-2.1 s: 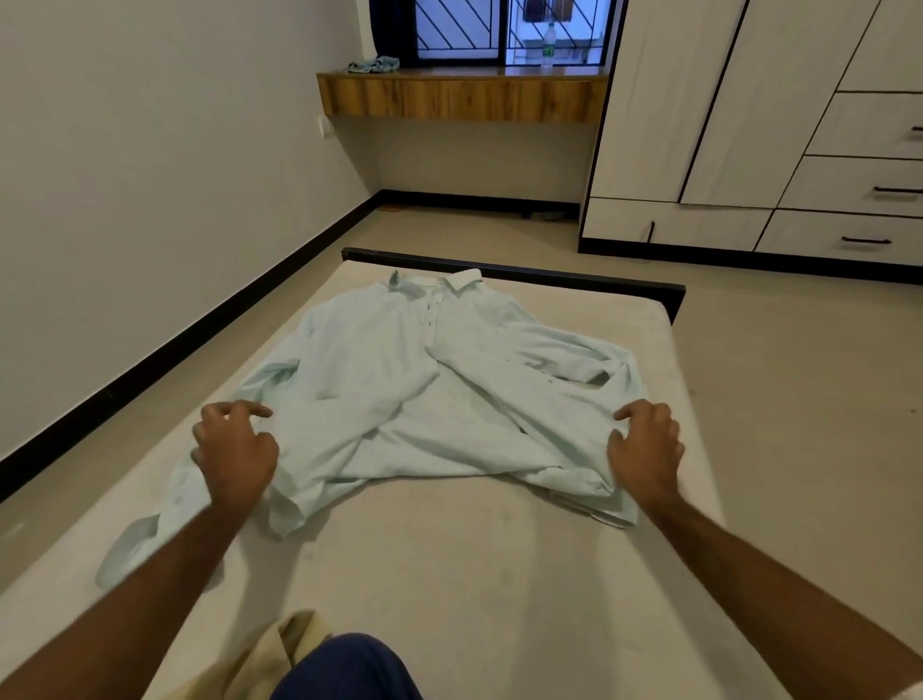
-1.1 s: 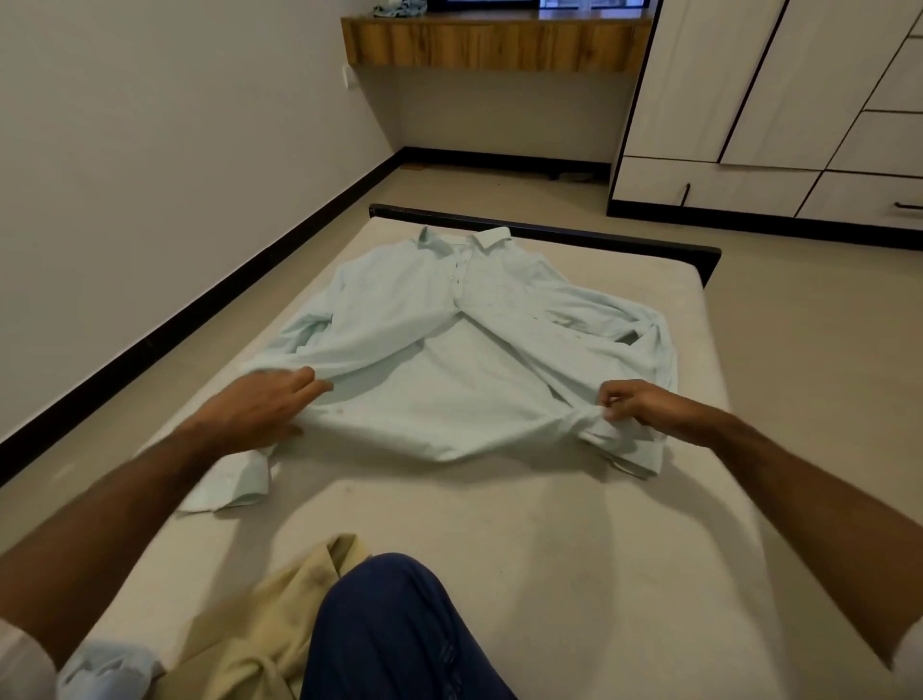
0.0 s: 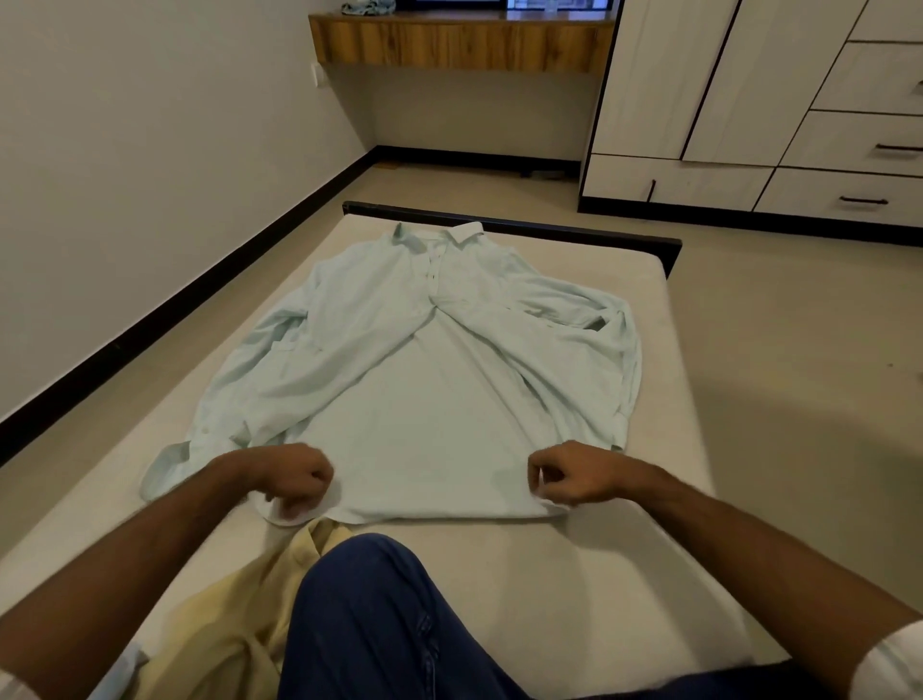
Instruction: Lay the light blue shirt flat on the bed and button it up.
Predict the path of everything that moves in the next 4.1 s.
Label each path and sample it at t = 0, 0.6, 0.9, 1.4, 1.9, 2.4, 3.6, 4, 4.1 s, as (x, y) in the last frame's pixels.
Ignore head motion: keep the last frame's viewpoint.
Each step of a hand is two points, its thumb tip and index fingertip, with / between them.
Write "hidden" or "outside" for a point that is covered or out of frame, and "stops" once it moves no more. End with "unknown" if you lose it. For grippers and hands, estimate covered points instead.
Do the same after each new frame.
left hand: (317, 485)/(315, 495) (510, 459)/(512, 436) (533, 486)/(547, 443) (549, 497)/(584, 469) (552, 498)/(585, 469) (549, 485)/(565, 470) (384, 444)/(375, 453) (386, 496)/(369, 494) (392, 494)/(374, 495)
right hand: (543, 500)/(538, 492) (597, 447)/(588, 436) (596, 407)/(610, 388) (585, 389)/(607, 397) (591, 364)/(609, 365) (595, 365)/(597, 350) (596, 474)/(584, 467) (614, 489)/(613, 487) (624, 488)/(616, 485)

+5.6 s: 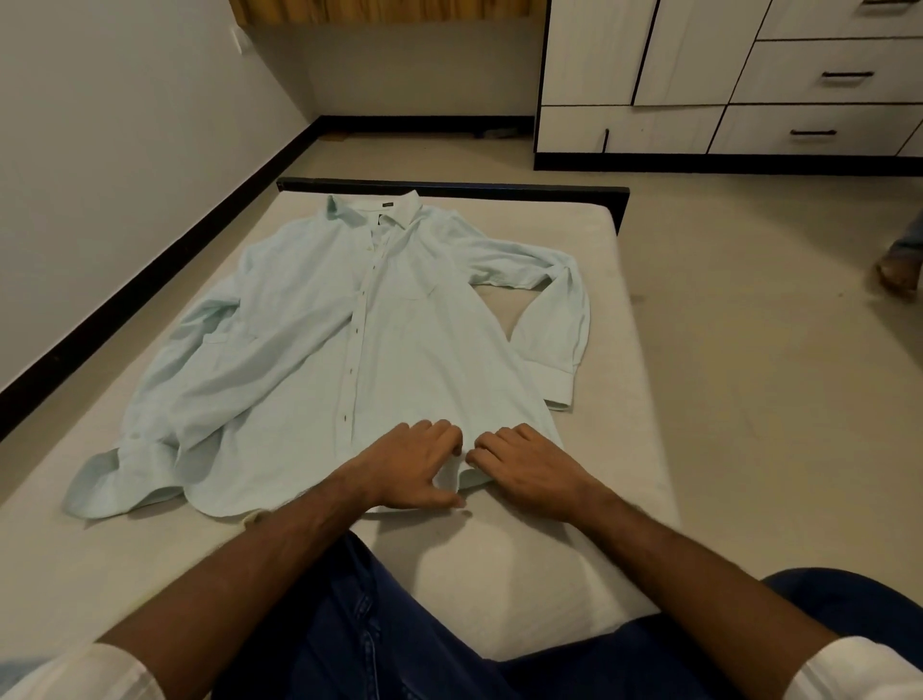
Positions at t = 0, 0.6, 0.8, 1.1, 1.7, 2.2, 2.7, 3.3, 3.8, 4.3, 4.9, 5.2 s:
light blue button-up shirt: (361, 335) (360, 335) (364, 336) (363, 336) (363, 335) (369, 318) (374, 321) (380, 315) (372, 338) (376, 337) (373, 316) (372, 324)
left hand: (465, 499)/(455, 453) (479, 433)/(469, 423) (441, 453)/(450, 429) (380, 501)/(390, 501) (457, 370)/(460, 356) (439, 307)/(430, 291) (443, 312)/(434, 294) (499, 347)/(486, 355) (551, 455)/(520, 444) (559, 447)/(537, 448) (446, 296)/(443, 287) (451, 295)/(448, 277)
right hand: (489, 471)/(481, 460) (490, 422)/(508, 432) (504, 425)/(515, 434) (528, 461)/(515, 464) (544, 355)/(525, 348) (469, 293)/(470, 262) (520, 280)/(527, 259) (495, 349)/(512, 338) (522, 391)/(541, 397) (529, 372)/(540, 366) (508, 229)/(515, 222) (488, 229)/(497, 237)

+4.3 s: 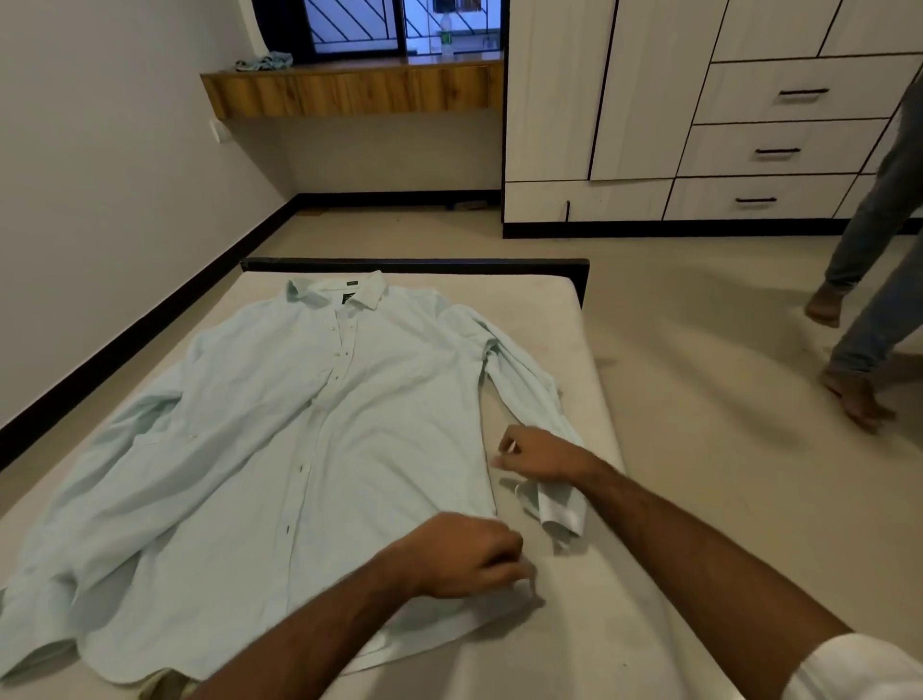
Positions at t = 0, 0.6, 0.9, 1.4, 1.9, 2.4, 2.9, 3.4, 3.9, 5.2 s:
light blue button-up shirt: (317, 437) (328, 401) (330, 407) (334, 407) (322, 407) (317, 415) (298, 430) (283, 453) (269, 448) (253, 456)
left hand: (523, 563)/(501, 562) (405, 378)/(403, 367) (412, 375)/(409, 356) (414, 376)/(408, 349) (344, 375)/(325, 364) (334, 397)/(317, 377) (285, 527)/(277, 482) (98, 638)/(39, 583) outside (40, 639)/(47, 608)
right hand: (492, 465)/(505, 455) (469, 306)/(476, 297) (452, 303)/(461, 311) (464, 323)/(481, 309) (429, 398)/(426, 382) (448, 442)/(447, 406) (462, 504)/(446, 466) (264, 547)/(264, 542) (205, 451)/(202, 421) (256, 548)/(254, 523)

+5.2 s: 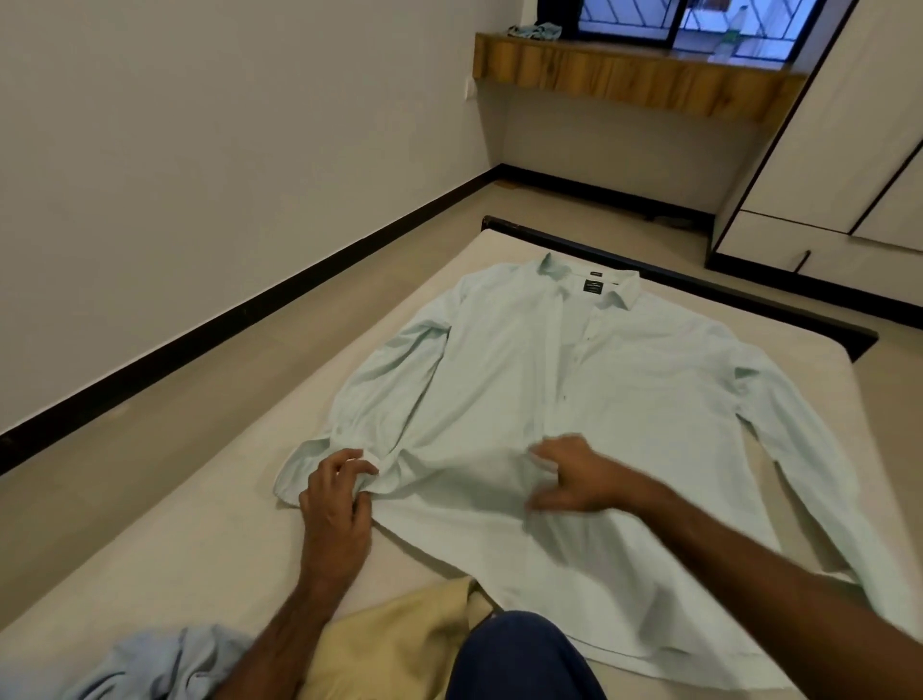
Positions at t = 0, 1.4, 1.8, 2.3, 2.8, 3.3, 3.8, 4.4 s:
light blue button-up shirt: (555, 419) (572, 427) (565, 417) (569, 416) (571, 420) stops
left hand: (363, 495)/(375, 474) (501, 467)/(510, 459) (522, 464)/(524, 449) (513, 470)/(537, 470) (540, 482)/(542, 482) (550, 485)/(537, 482) (547, 496)/(546, 492) (544, 491)/(540, 483)
right hand: (536, 502)/(530, 477) (576, 502)/(561, 494) (578, 482)/(573, 468) (555, 470)/(552, 463) (541, 492)/(549, 484) (585, 485)/(586, 492) (564, 493)/(568, 496) (558, 488)/(553, 490)

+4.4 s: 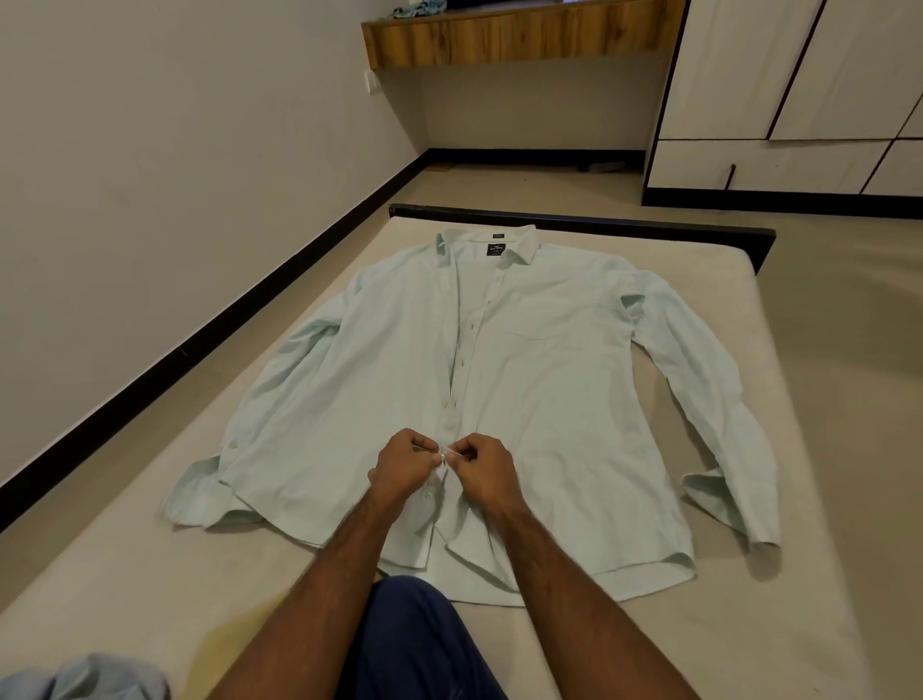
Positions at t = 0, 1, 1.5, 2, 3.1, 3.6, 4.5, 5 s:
left hand: (440, 457)/(434, 450) (445, 456)/(429, 445) (421, 426)/(423, 413) (449, 409)/(447, 402) (448, 403)/(447, 393) (449, 401)/(443, 390) (453, 395)/(446, 391) (453, 404)/(442, 387)
right hand: (449, 450)/(447, 454) (441, 465)/(443, 458) (457, 440)/(454, 437) (472, 408)/(474, 407) (463, 401)/(469, 403) (464, 398)/(459, 399) (452, 403)/(459, 402) (459, 405)/(461, 404)

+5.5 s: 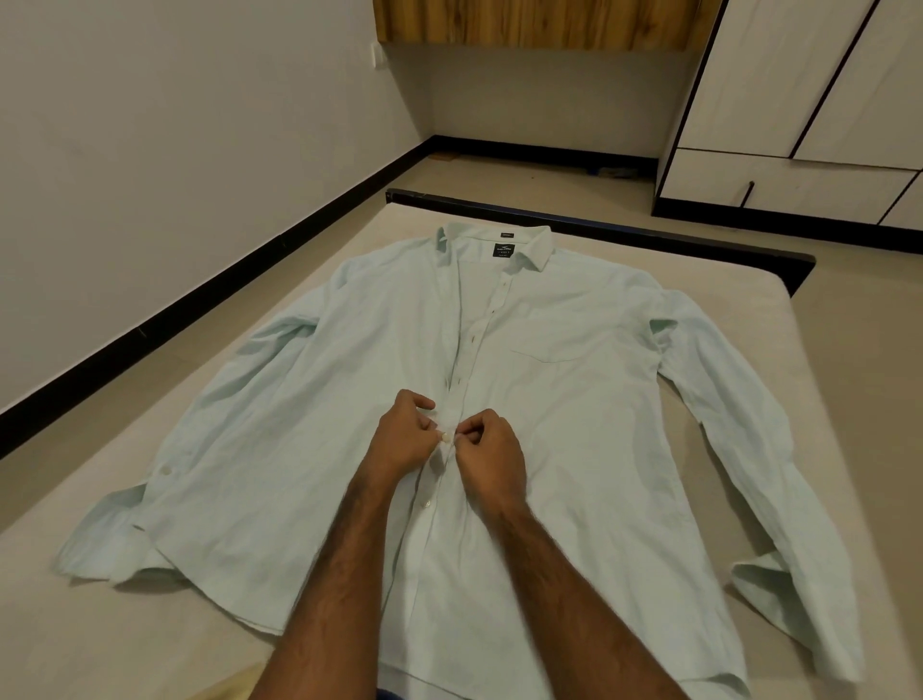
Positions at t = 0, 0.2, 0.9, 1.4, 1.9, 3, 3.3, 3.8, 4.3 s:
left hand: (437, 433)/(431, 410) (430, 404)/(441, 386) (465, 383)/(456, 380) (465, 380)/(456, 381) (456, 380)/(457, 381) (454, 381)/(455, 386) (449, 337)/(464, 329) (476, 342)/(474, 338) (469, 338)/(468, 333)
right hand: (468, 433)/(464, 426) (468, 387)/(473, 384) (479, 381)/(478, 387) (471, 374)/(474, 378) (464, 384)/(466, 383) (470, 386)/(474, 385) (483, 324)/(490, 322) (489, 338)/(492, 344) (488, 339)/(486, 340)

